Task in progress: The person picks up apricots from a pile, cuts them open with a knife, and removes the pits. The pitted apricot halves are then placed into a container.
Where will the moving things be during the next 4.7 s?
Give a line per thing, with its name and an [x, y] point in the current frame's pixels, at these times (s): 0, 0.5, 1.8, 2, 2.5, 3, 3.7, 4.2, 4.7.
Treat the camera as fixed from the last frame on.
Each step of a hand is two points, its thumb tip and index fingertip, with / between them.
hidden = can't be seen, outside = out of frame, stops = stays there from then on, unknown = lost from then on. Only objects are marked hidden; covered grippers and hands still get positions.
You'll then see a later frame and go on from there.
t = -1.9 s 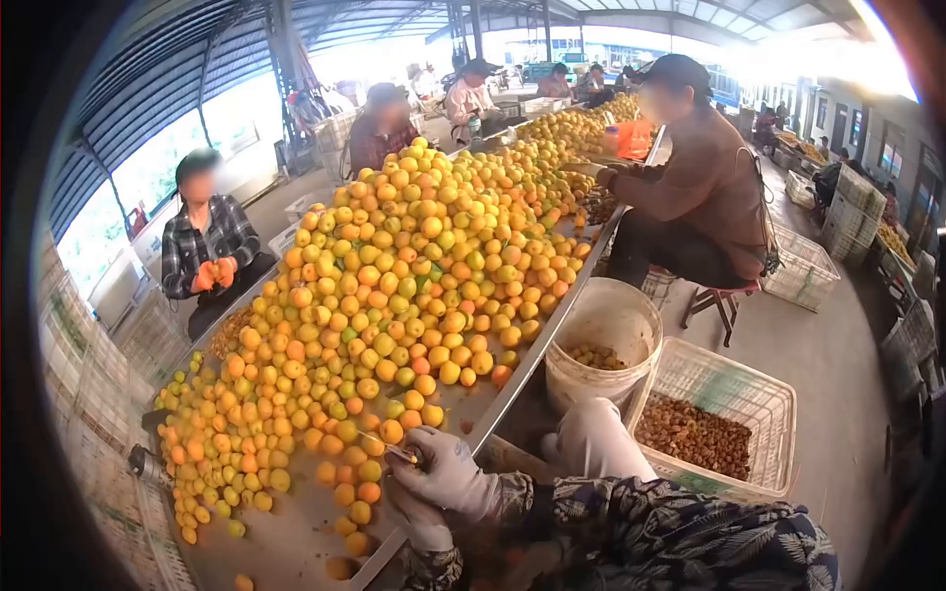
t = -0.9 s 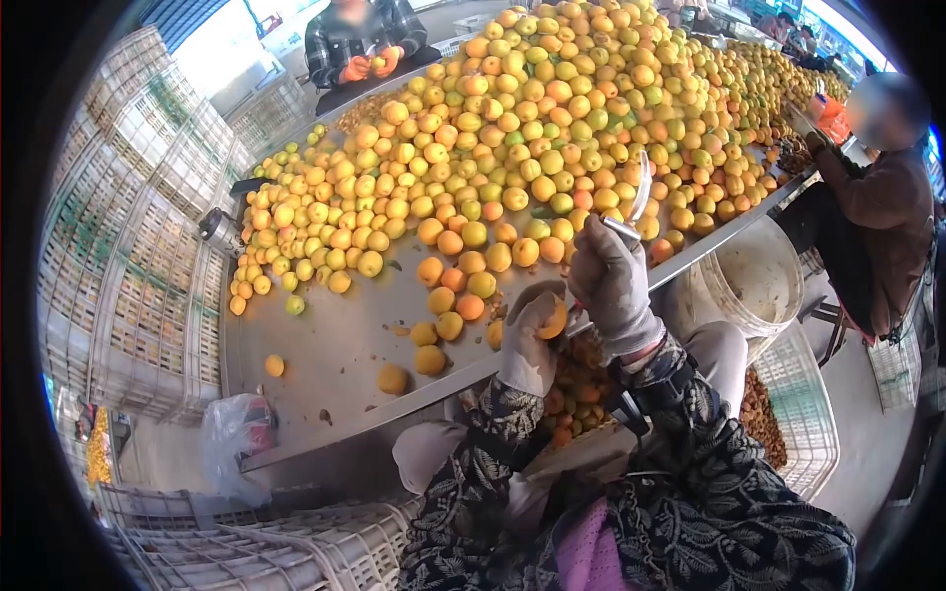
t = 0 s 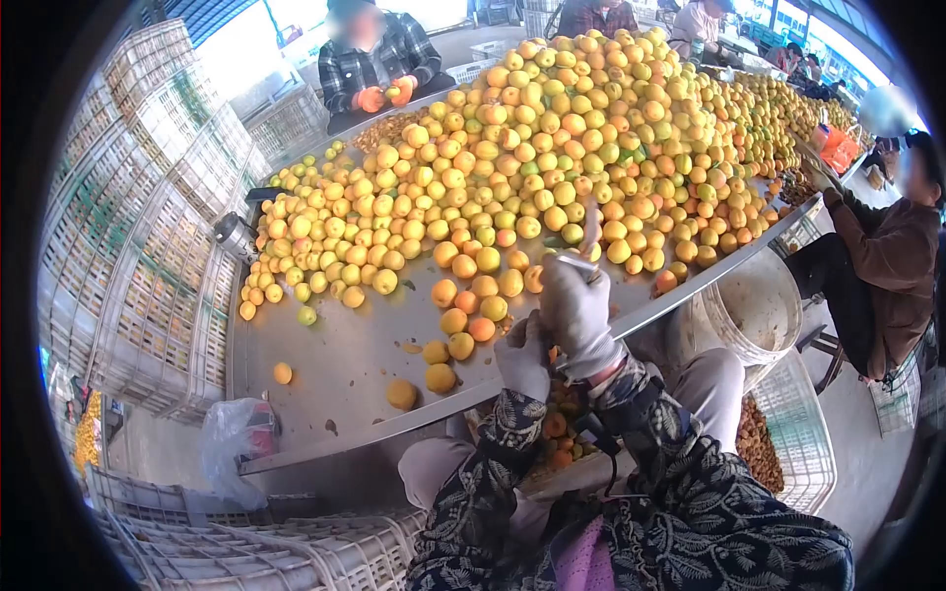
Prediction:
curved knife with metal handle: [585, 248] [600, 247] [530, 259] [509, 265] [629, 229] [638, 271] [677, 283] [704, 285] [679, 291]
orange apricot: [550, 349] [541, 337] hidden hidden [517, 315] [542, 334] hidden hidden hidden
left hand: [534, 315]/[533, 326] [520, 304]/[538, 320] [508, 311]/[520, 309] [509, 308]/[515, 303] [521, 305]/[519, 298] [549, 329]/[552, 325] [605, 193]/[597, 170] [587, 179]/[581, 160] [599, 194]/[589, 174]
right hand: [548, 262]/[545, 271] [568, 249]/[565, 265] [497, 273]/[499, 285] [485, 288]/[486, 296] [596, 237]/[592, 252] [614, 281]/[612, 286] [667, 299]/[655, 297] [694, 294]/[679, 293] [673, 307]/[660, 301]

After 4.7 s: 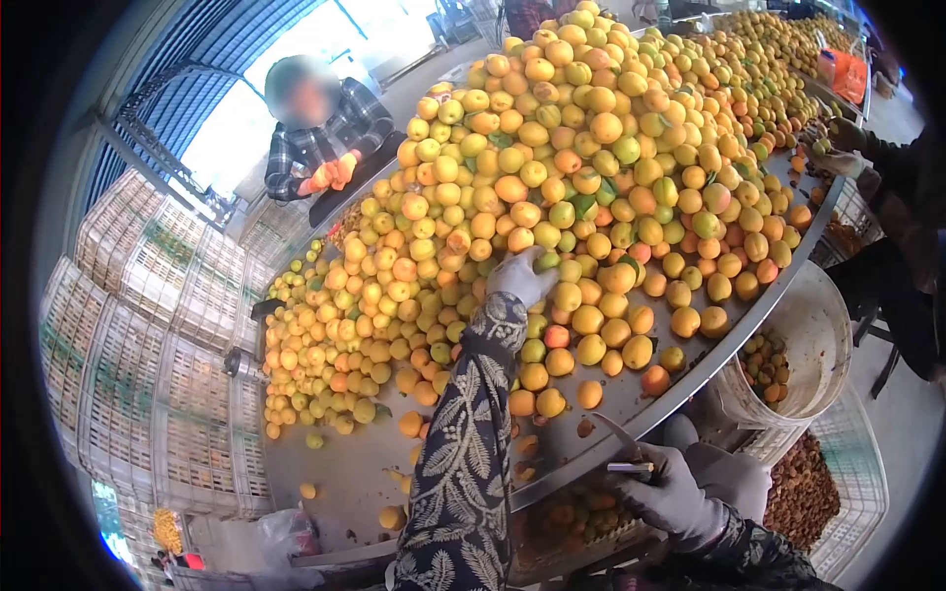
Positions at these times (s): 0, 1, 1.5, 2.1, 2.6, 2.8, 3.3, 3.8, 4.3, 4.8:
curved knife with metal handle: [633, 451] [618, 443] [625, 444] [614, 450] [607, 448] [603, 458] [597, 463] [600, 462] [590, 458] [606, 456]
bright green apricot: [545, 262] [405, 316] [303, 358] [270, 458] [265, 480] [274, 480] [282, 470] [302, 468] [327, 498] [358, 507]
small green apricot: hidden hidden [372, 323] [307, 432] [310, 446] [320, 448] [325, 432] [337, 443] [348, 470] [370, 487]
left hand: [554, 278]/[540, 249] [537, 285]/[532, 261] [345, 315]/[360, 296] [271, 436]/[286, 412] [278, 435]/[291, 421] [280, 437]/[296, 418] [286, 445]/[304, 406] [297, 435]/[316, 413] [320, 446]/[337, 437] [370, 486]/[360, 478]
right hand: [612, 484]/[605, 464] [593, 473]/[589, 443] [599, 479]/[595, 464] [590, 481]/[590, 466] [586, 480]/[585, 471] [579, 490]/[579, 479] [572, 484]/[579, 484] [572, 481]/[581, 482] [568, 489]/[568, 479] [582, 487]/[580, 473]

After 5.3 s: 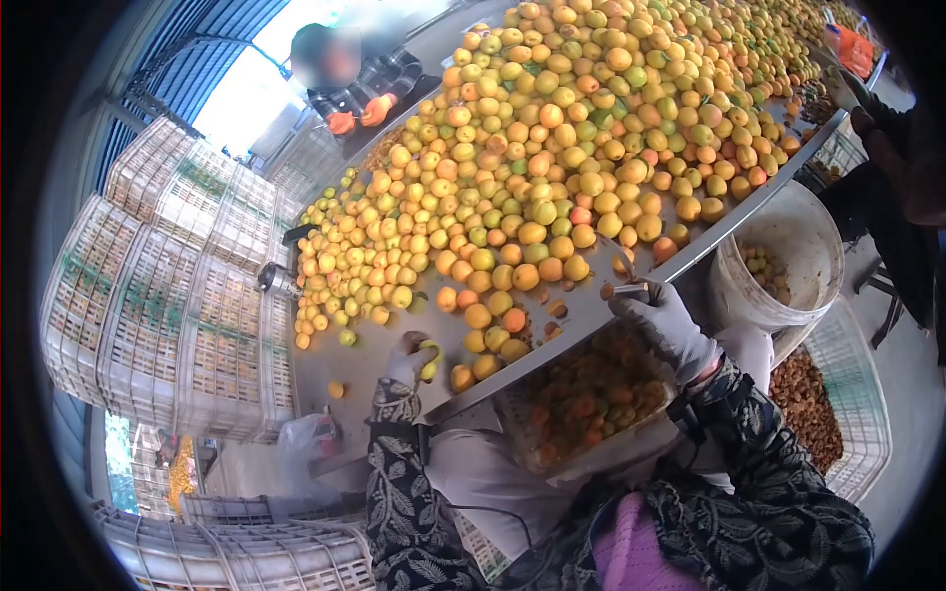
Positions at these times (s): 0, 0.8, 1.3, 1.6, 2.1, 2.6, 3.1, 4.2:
curved knife with metal handle: [631, 278] [670, 303] [681, 295] [691, 299] [723, 279] [722, 293] [704, 292] [654, 282]
bright green apricot: [429, 352] hidden hidden [374, 402] stops
small green apricot: [426, 371] hidden hidden hidden hidden hidden hidden [388, 414]
pale green apricot: hidden hidden [512, 149] [515, 140] hidden hidden hidden [377, 361]
left hand: [435, 352]/[430, 340] [524, 165]/[524, 151] [524, 171]/[522, 154] [508, 139]/[515, 135] [592, 102]/[586, 94] [589, 115]/[585, 97] [593, 136]/[589, 119] [370, 352]/[363, 329]
right hand: [614, 304]/[612, 300] [653, 324]/[645, 319] [666, 309]/[660, 309] [675, 316]/[666, 310] [705, 290]/[697, 285] [704, 302]/[691, 285] [688, 303]/[678, 306] [636, 313]/[630, 306]

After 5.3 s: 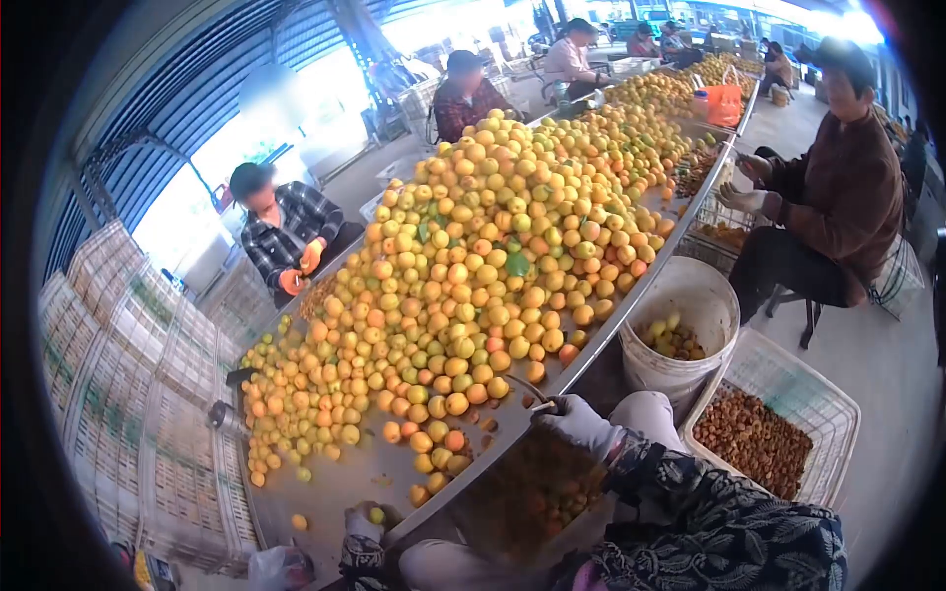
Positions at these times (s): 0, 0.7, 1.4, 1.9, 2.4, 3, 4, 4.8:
curved knife with metal handle: [541, 399] [537, 412] [437, 393] [460, 383] [454, 404] [457, 406] [438, 425] [450, 427]
pale green apricot: [375, 514] [391, 484] [418, 429] [436, 409] [443, 422] [445, 427] [410, 427] [415, 432]
left hand: [382, 524]/[376, 506] [366, 519]/[346, 510] [434, 445]/[408, 411] [451, 420]/[435, 391] [461, 430]/[449, 409] [456, 430]/[443, 414] [422, 441]/[410, 414] [410, 438]/[411, 417]
right hand: [536, 419]/[533, 418] [528, 427]/[526, 425] [434, 425]/[430, 424] [460, 401]/[458, 404] [453, 418]/[458, 422] [454, 422]/[456, 421] [439, 442]/[447, 430] [449, 444]/[453, 434]

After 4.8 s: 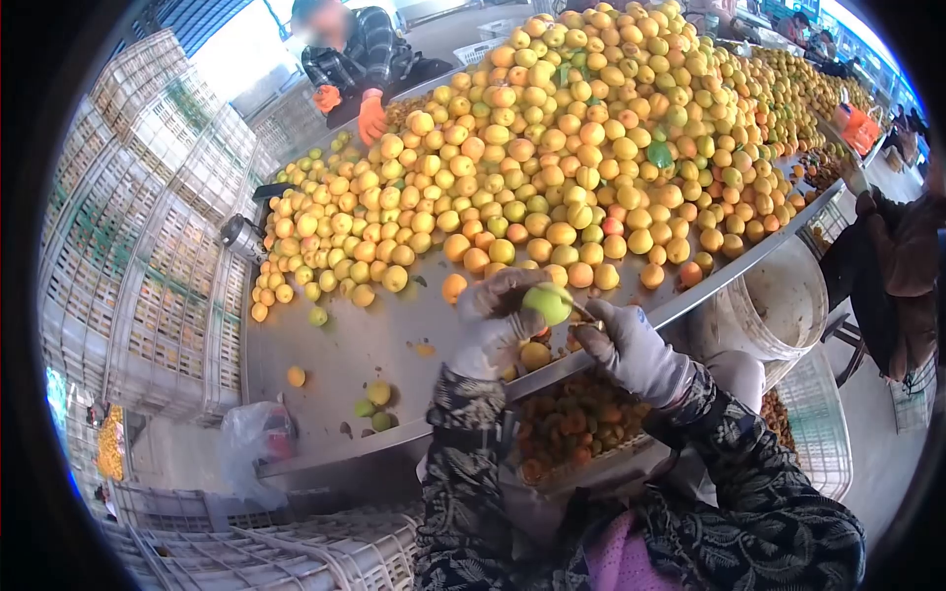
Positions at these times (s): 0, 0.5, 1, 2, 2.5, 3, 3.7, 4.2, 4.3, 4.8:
curved knife with metal handle: [581, 310] [586, 306] [593, 303] [634, 252] [634, 263] [593, 280] [655, 249] [627, 271] [623, 267] [680, 253]
pale green apricot: [545, 304] [556, 299] [566, 293] [571, 305] [601, 306] [594, 315] [586, 325] [608, 330] [597, 329] [561, 294]
left hand: [540, 312]/[542, 280] [564, 314]/[563, 281] [580, 305]/[571, 276] [599, 310]/[587, 297] [601, 312]/[596, 297] [584, 313]/[577, 302] [603, 325]/[602, 321] [612, 324]/[608, 315] [604, 323]/[602, 309] [537, 278]/[560, 270]
right hand: [577, 334]/[577, 320] [584, 329]/[578, 315] [589, 327]/[574, 316] [628, 263]/[618, 286] [607, 272]/[602, 278] [584, 290]/[600, 293] [619, 275]/[618, 280] [601, 286]/[597, 284] [600, 277]/[596, 277] [656, 249]/[654, 270]

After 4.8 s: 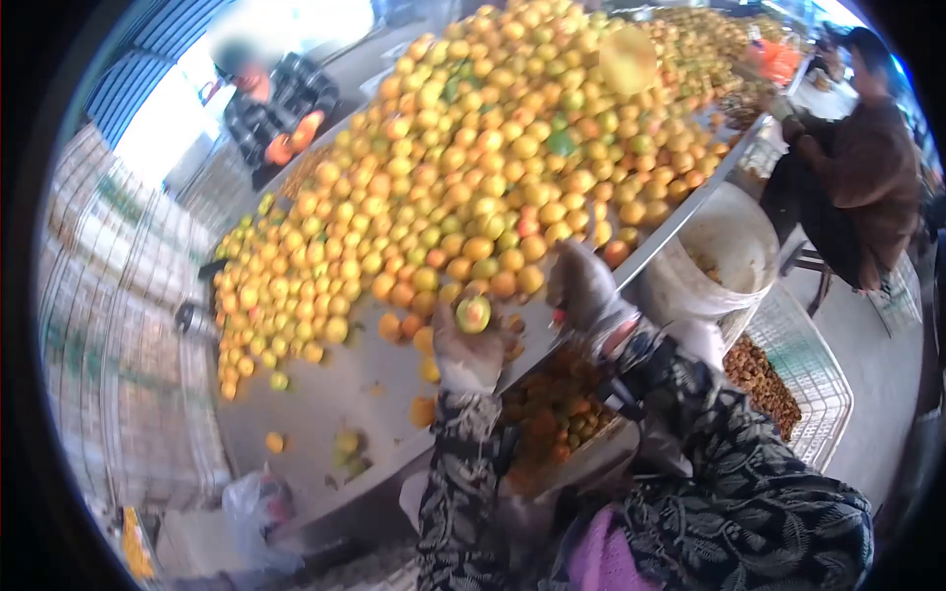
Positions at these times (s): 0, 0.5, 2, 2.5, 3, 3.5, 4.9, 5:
curved knife with metal handle: [588, 239] [587, 247] [571, 249] [572, 249] [565, 250] [561, 251] [532, 232] [531, 234]
pale green apricot: [473, 313] [481, 310] [468, 313] [415, 334] [396, 345] [378, 339] [488, 343] [489, 342]
left hand: [445, 305]/[468, 290] [447, 295]/[473, 283] [509, 316]/[425, 282] [449, 323]/[369, 315] [420, 334]/[346, 328] [409, 328]/[323, 323] [498, 350]/[484, 325] [501, 347]/[488, 324]
right hand: [563, 242]/[566, 264] [566, 245]/[558, 270] [544, 263]/[543, 275] [549, 259]/[545, 278] [544, 271]/[536, 277] [534, 266]/[539, 280] [489, 239]/[488, 266] [489, 240]/[486, 261]

